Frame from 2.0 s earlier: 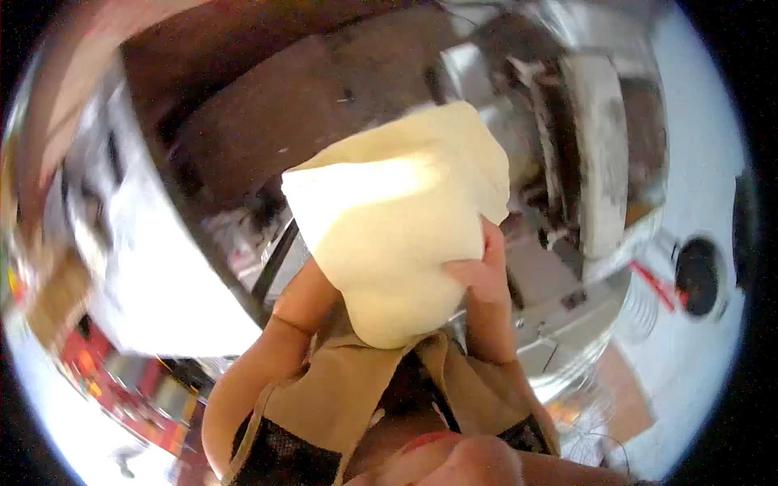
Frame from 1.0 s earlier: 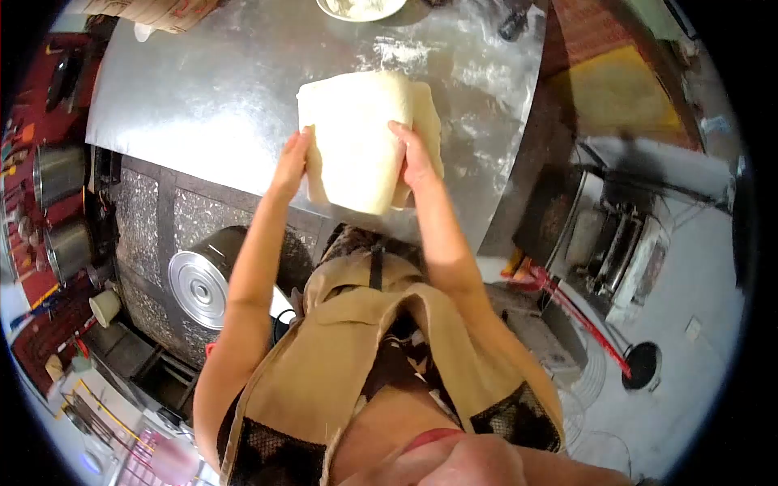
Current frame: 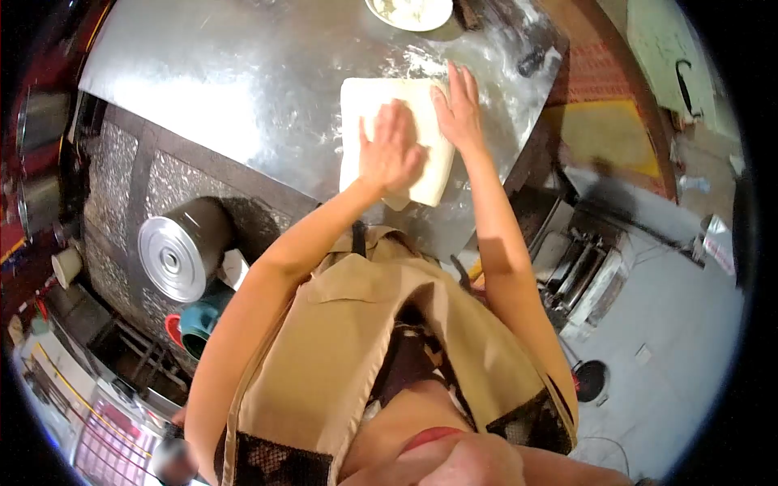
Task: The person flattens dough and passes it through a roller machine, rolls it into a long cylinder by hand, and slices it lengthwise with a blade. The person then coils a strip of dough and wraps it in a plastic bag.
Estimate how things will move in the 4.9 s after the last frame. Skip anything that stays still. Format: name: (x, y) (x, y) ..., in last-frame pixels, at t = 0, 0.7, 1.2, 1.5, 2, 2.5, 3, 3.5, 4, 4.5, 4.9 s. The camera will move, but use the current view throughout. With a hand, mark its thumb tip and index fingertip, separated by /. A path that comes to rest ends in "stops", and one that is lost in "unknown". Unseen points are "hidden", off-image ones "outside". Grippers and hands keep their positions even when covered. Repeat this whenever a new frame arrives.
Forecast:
large piece of pale dough: (395, 136) (385, 147) (361, 131) (383, 119) (382, 133) (389, 130) (391, 136) (387, 136) (440, 100) (436, 93) (436, 93)
left hand: (424, 155)/(414, 117) (410, 187)/(405, 159) (404, 191)/(390, 157) (386, 181)/(348, 151) (379, 185)/(347, 155) (397, 117)/(366, 86) (393, 106)/(367, 73) (367, 102)/(361, 103) (433, 66)/(412, 44) (388, 104)/(379, 84) (390, 105)/(380, 86)
right hand: (432, 94)/(451, 69) (347, 113)/(333, 84) (355, 91)/(349, 64) (416, 94)/(422, 70) (403, 127)/(416, 96) (398, 164)/(414, 126) (404, 149)/(419, 113) (416, 117)/(423, 103) (490, 102)/(517, 87) (392, 7)/(384, 3) (459, 55)/(447, 41)

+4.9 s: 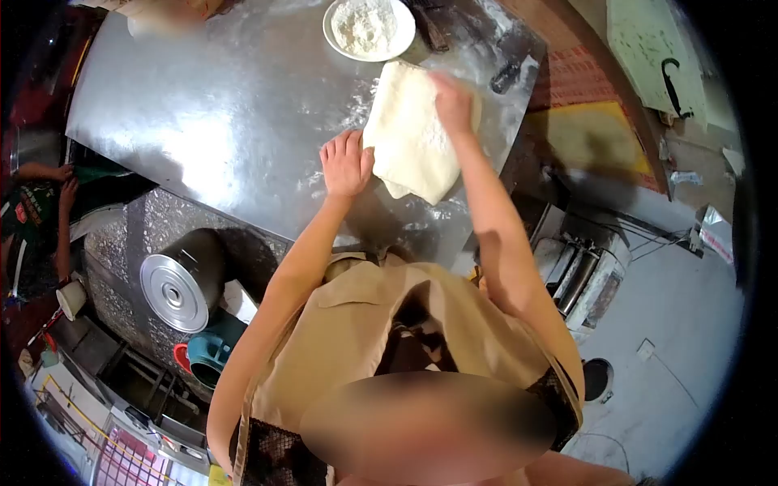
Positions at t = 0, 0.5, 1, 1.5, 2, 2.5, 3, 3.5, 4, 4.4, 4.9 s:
large piece of pale dough: (419, 131) (419, 133) (417, 127) (419, 129) (441, 141) (439, 151) (385, 159) (380, 147) (382, 146) (389, 159) (600, 282)
left hand: (369, 149)/(359, 130) (366, 146)/(348, 124) (419, 142)/(405, 110) (417, 89)/(376, 74) (412, 126)/(412, 94) (412, 125)/(407, 87) (375, 107)/(350, 91) (396, 151)/(366, 114) (376, 189)/(353, 155) (364, 115)/(365, 110) (596, 277)/(606, 246)
right hand: (437, 91)/(424, 77) (413, 99)/(400, 91) (427, 157)/(434, 131) (466, 103)/(464, 104) (472, 181)/(511, 151) (491, 173)/(525, 136) (437, 132)/(439, 123) (400, 118)/(419, 89) (392, 178)/(421, 152) (419, 147)/(419, 133) (593, 315)/(610, 298)

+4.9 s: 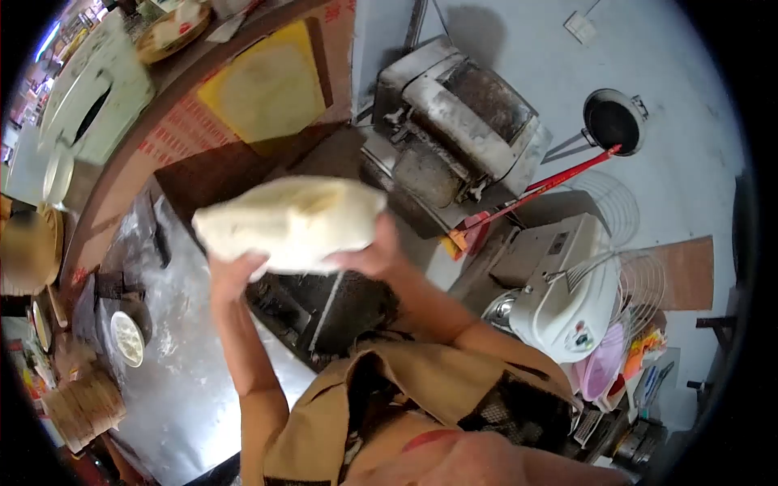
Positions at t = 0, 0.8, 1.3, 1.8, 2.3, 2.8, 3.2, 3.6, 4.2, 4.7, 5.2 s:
large piece of pale dough: (295, 224) (484, 93) (478, 99) (421, 143) (410, 155) (399, 157) (400, 151) (397, 152) (383, 150) (348, 176) (162, 418)
left hand: (262, 252)/(244, 211) (452, 59)/(440, 54) (425, 149)/(430, 150) (423, 165)/(416, 163) (400, 182)/(392, 178) (387, 221)/(396, 219) (383, 225)/(391, 225) (359, 212)/(365, 213) (333, 247)/(339, 250) (288, 316)/(296, 313) (199, 475)/(206, 462)
right hand: (327, 264)/(331, 196) (507, 94)/(515, 95) (506, 140)/(513, 134) (443, 194)/(436, 194) (431, 187)/(425, 189) (412, 227)/(413, 228) (407, 236)/(406, 240) (430, 197)/(424, 200) (413, 165)/(407, 166) (401, 164)/(391, 159) (249, 319)/(235, 300)

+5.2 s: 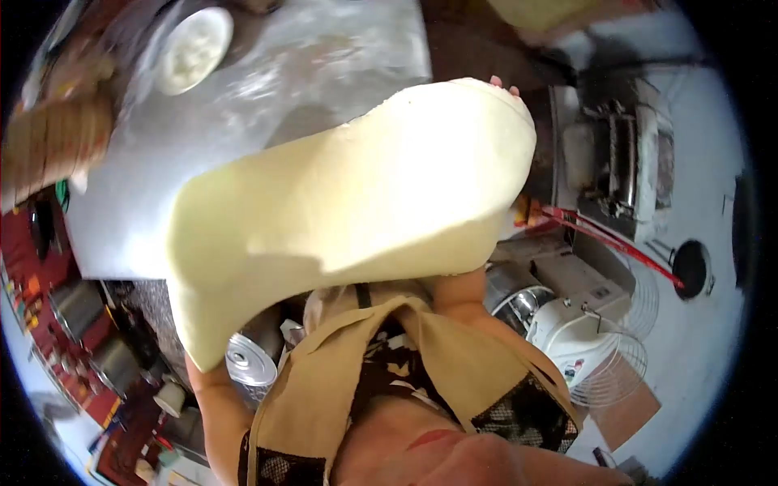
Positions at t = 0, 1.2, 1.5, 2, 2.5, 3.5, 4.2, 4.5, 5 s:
large piece of pale dough: (353, 200) (211, 194) (512, 175) (626, 108) (626, 108) (229, 197) stops
left hand: (169, 296)/(186, 275) (210, 181)/(182, 166) (349, 154)/(308, 136) (410, 177)/(379, 178) (426, 200)/(415, 177) (247, 334)/(231, 331) (305, 363)/(281, 365) (321, 403)/(312, 405) (329, 483)/(328, 482)
right hand: (505, 140)/(495, 105) (431, 142)/(404, 144) (595, 137)/(580, 127) unknown

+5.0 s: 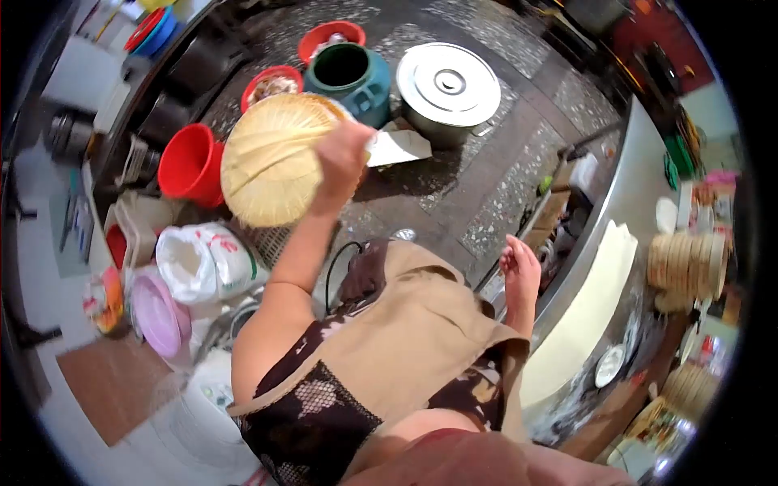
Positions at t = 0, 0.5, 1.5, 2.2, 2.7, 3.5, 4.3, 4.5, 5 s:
large piece of pale dough: (583, 316) (583, 316) (583, 300) (584, 314) (573, 311) (569, 320) (584, 300) stops
left hand: (367, 131)/(372, 134) (517, 154)/(509, 149) (632, 257)/(625, 246) (624, 291)/(633, 294) (591, 353)/(597, 355) (606, 325)/(610, 329) (625, 284)/(628, 285) (631, 278)/(638, 281) (631, 284)/(635, 283)
right hand: (517, 245)/(508, 237) (550, 317)/(550, 313) (619, 295)/(614, 300) (615, 326)/(617, 334) (572, 372)/(577, 373) (586, 352)/(590, 364) (622, 305)/(626, 315) (625, 291)/(629, 301) (626, 288)/(628, 299)

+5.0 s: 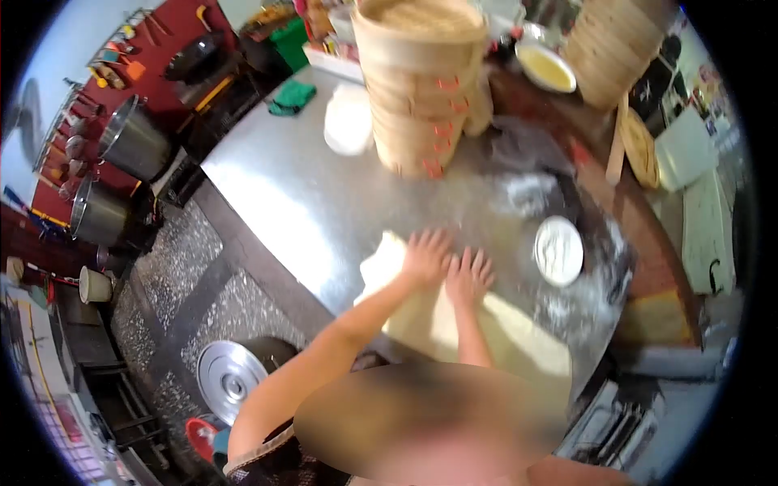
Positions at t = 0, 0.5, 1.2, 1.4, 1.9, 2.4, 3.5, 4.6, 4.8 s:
large piece of pale dough: (456, 318) (457, 317) (485, 351) (500, 361) (505, 369) (499, 368) (447, 356) (462, 328) (465, 327)
left hand: (446, 260)/(446, 241) (490, 298)/(487, 275) (518, 373)/(532, 352) (539, 352)/(543, 334) (540, 379)/(541, 365) (536, 391)/(548, 374) (400, 298)/(403, 278) (336, 235)/(355, 220) (341, 243)/(362, 226)
right hand: (452, 262)/(468, 249) (519, 293)/(536, 281) (536, 375)/(555, 359) (554, 364)/(567, 354) (562, 378)/(577, 369) (553, 396)/(574, 388) (422, 320)/(447, 306) (385, 274)/(398, 254) (401, 292)/(417, 264)

